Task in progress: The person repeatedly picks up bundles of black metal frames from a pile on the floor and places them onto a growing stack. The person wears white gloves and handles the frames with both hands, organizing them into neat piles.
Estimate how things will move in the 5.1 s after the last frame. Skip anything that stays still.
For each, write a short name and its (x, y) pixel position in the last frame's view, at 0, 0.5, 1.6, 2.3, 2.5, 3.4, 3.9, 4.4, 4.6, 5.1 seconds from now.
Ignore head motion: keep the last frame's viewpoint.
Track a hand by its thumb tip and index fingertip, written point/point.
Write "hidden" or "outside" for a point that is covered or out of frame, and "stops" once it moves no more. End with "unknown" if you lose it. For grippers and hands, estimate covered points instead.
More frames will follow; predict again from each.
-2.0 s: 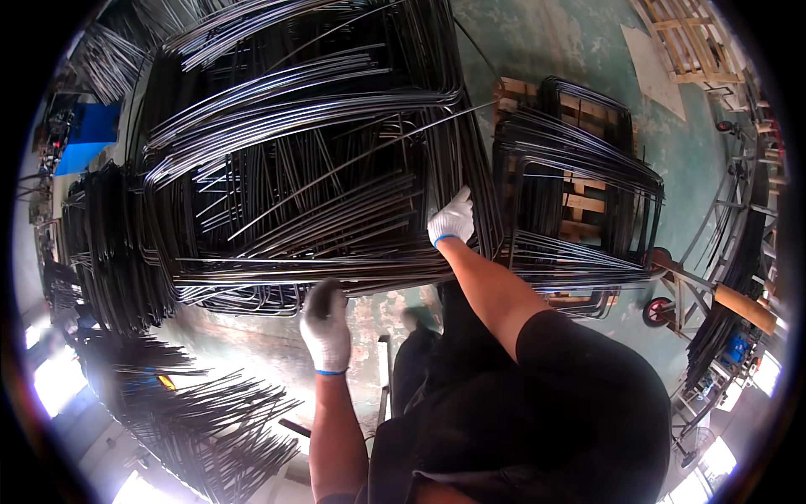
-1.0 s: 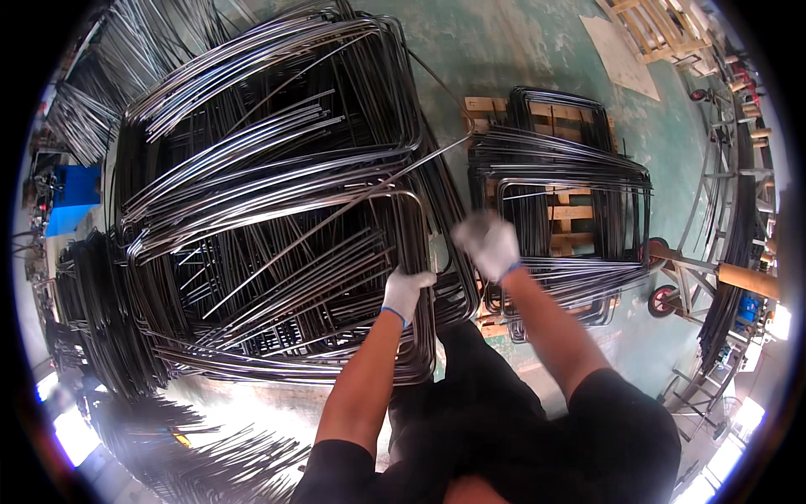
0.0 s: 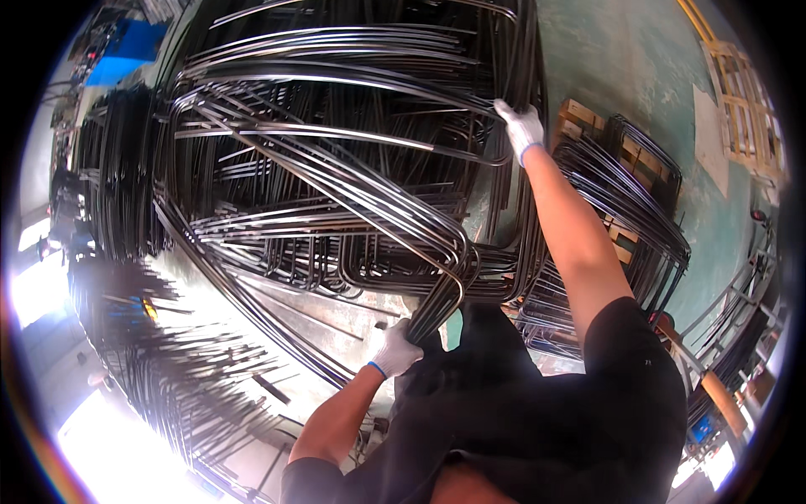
bundle of black U-shaped metal frames: (438, 302) (446, 308) (481, 469) outside outside outside (242, 489) (238, 489) (240, 485) hidden
left hand: (420, 348)/(412, 333) (439, 340)/(429, 316) (467, 459)/(468, 443) outside outside outside (237, 500)/(222, 497) (248, 474)/(235, 469) (273, 440)/(261, 433) (430, 268)/(428, 244)
right hand: (495, 104)/(518, 103) (461, 304)/(442, 283) (507, 445)/(506, 432) unknown

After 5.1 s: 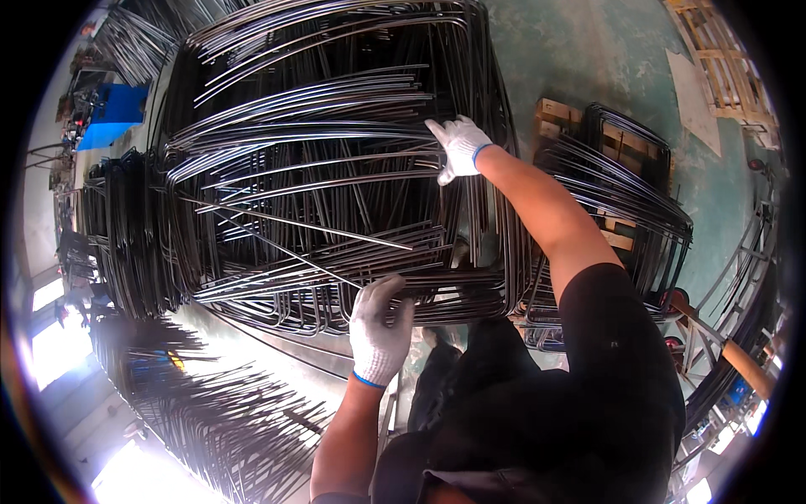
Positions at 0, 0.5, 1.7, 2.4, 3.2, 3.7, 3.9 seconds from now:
bundle of black U-shaped metal frames: (469, 82) (470, 111) (475, 473) outside hidden hidden hidden
left hand: (409, 305)/(404, 284) (449, 293)/(446, 277) (460, 489)/(456, 471) unknown
right hand: (445, 181)/(432, 120) (446, 186)/(441, 172) (483, 477)/(509, 456) outside unknown

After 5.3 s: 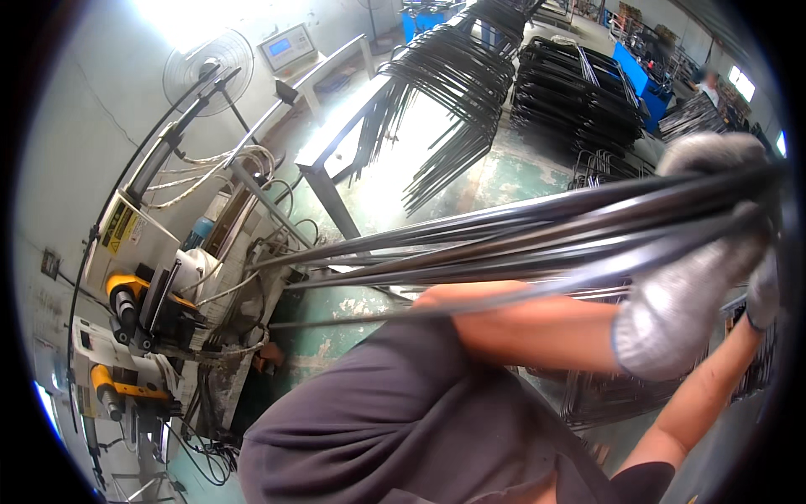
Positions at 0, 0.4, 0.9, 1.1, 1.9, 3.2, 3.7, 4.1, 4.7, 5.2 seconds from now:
bundle of black U-shaped metal frames: (749, 202) (446, 5) (375, 92) (364, 86) (437, 59) hidden hidden hidden hidden hidden
bundle of black U-shaped metal frames: hidden hidden hidden hidden hidden (591, 237) (592, 225) (567, 213) (559, 217) (550, 226)
left hand: (735, 214)/(731, 195) (345, 43)/(374, 21) (351, 108)/(350, 87) (342, 118)/(348, 98) (370, 119)/(364, 90) (351, 106)/(343, 86) (485, 186)/(485, 183) (546, 234)/(539, 238) (558, 205)/(566, 214) (540, 207)/(549, 219)

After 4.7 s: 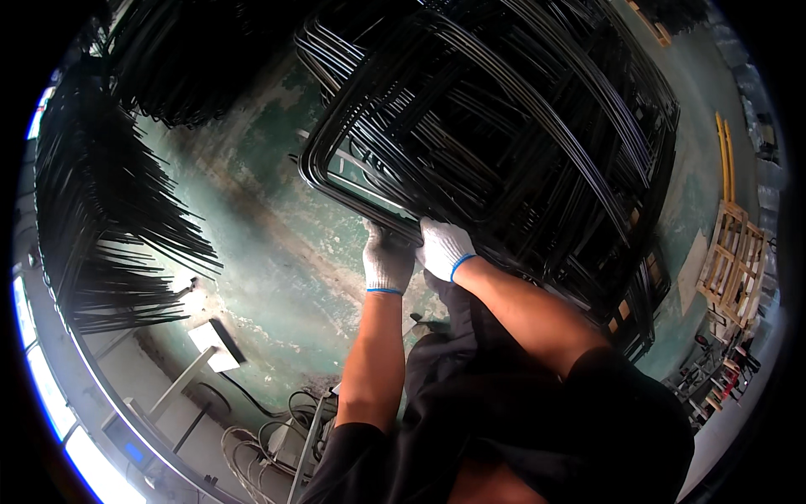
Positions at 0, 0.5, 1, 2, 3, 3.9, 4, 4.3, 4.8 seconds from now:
bundle of black U-shaped metal frames: (397, 227) (400, 236) (405, 243) (470, 348) (436, 486) outside (292, 498) (235, 489) (231, 485)
left hand: (374, 219)/(396, 209) (358, 230)/(382, 217) (393, 208)/(386, 208) (428, 436)/(409, 441) (537, 483)/(540, 476) outside outside outside outside
right hand: (419, 245)/(427, 235) (422, 257)/(431, 246) (424, 265)/(433, 257) (487, 430)/(511, 394) (467, 503)/(465, 489) outside outside (283, 448)/(271, 441) (388, 396)/(382, 380)

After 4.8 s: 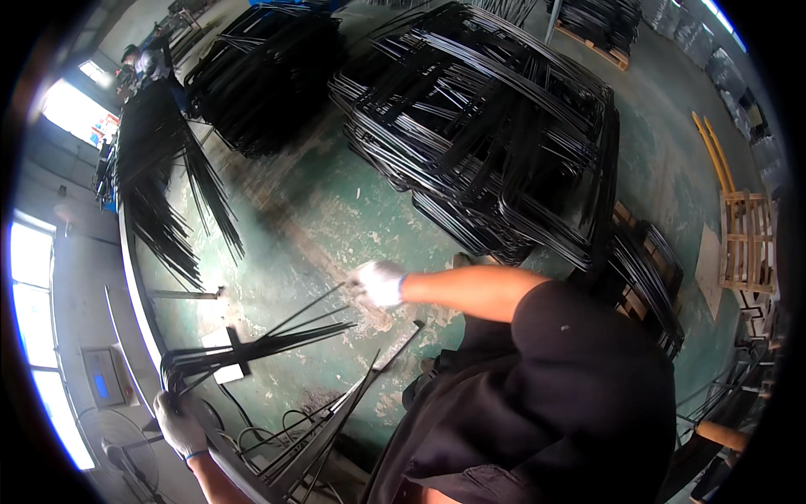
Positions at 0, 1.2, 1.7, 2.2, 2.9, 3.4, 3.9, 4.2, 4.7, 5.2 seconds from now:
bundle of black U-shaped metal frames: (176, 368) (190, 273) stops
bundle of black U-shaped metal frames: (510, 78) (510, 78) (484, 76) (467, 77) (412, 111) (389, 445) (431, 473) (482, 485) (541, 487) (372, 468)
left hand: (178, 400)/(167, 397) (238, 284)/(229, 280) (355, 287)/(343, 286) (368, 271)/(360, 267) (268, 269)/(308, 189) outside outside outside outside outside
right hand: (359, 298)/(356, 284) (500, 119)/(510, 101) (482, 76)/(485, 70) (470, 76)/(475, 73) (496, 137)/(483, 117) (454, 425)/(437, 412) (544, 379)/(509, 369) (565, 360)/(526, 365) (593, 345)/(551, 360) (424, 432)/(402, 435)

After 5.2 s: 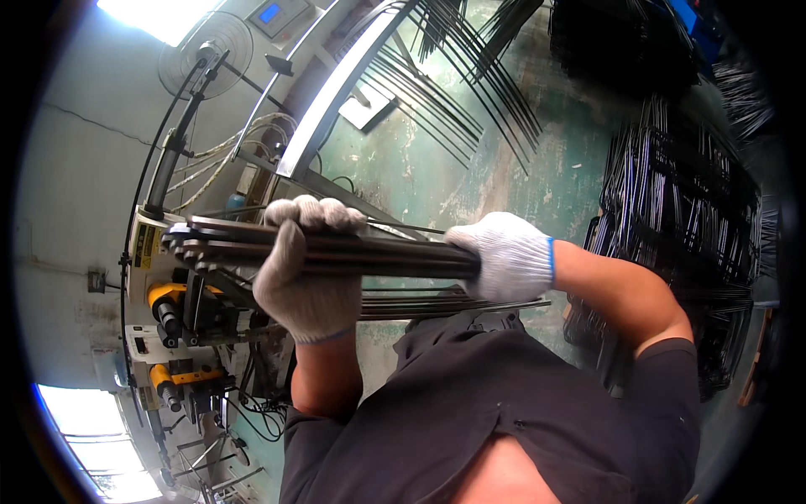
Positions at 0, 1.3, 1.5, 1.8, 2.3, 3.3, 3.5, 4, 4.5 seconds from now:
bundle of black U-shaped metal frames: (371, 256) (428, 90) stops
bundle of black U-shaped metal frames: (606, 338) (606, 338) (606, 338) (600, 348) (598, 340) (574, 339) (547, 334) (481, 333) (409, 340)
left hand: (284, 233)/(285, 218) (435, 85)/(430, 89) (506, 158)/(503, 165) (562, 176)/(563, 174) (593, 262)/(589, 265) (575, 302)/(575, 306) (549, 300)/(550, 301) (487, 302)/(488, 296) (418, 309)/(427, 298)
right hand: (466, 279)/(456, 259) (600, 309)/(613, 314) (616, 289)/(634, 295) (589, 347)/(618, 349) (599, 339)/(599, 339) (606, 394)/(604, 417) (598, 391)/(594, 414) (550, 397)/(554, 399) (497, 422)/(506, 423)

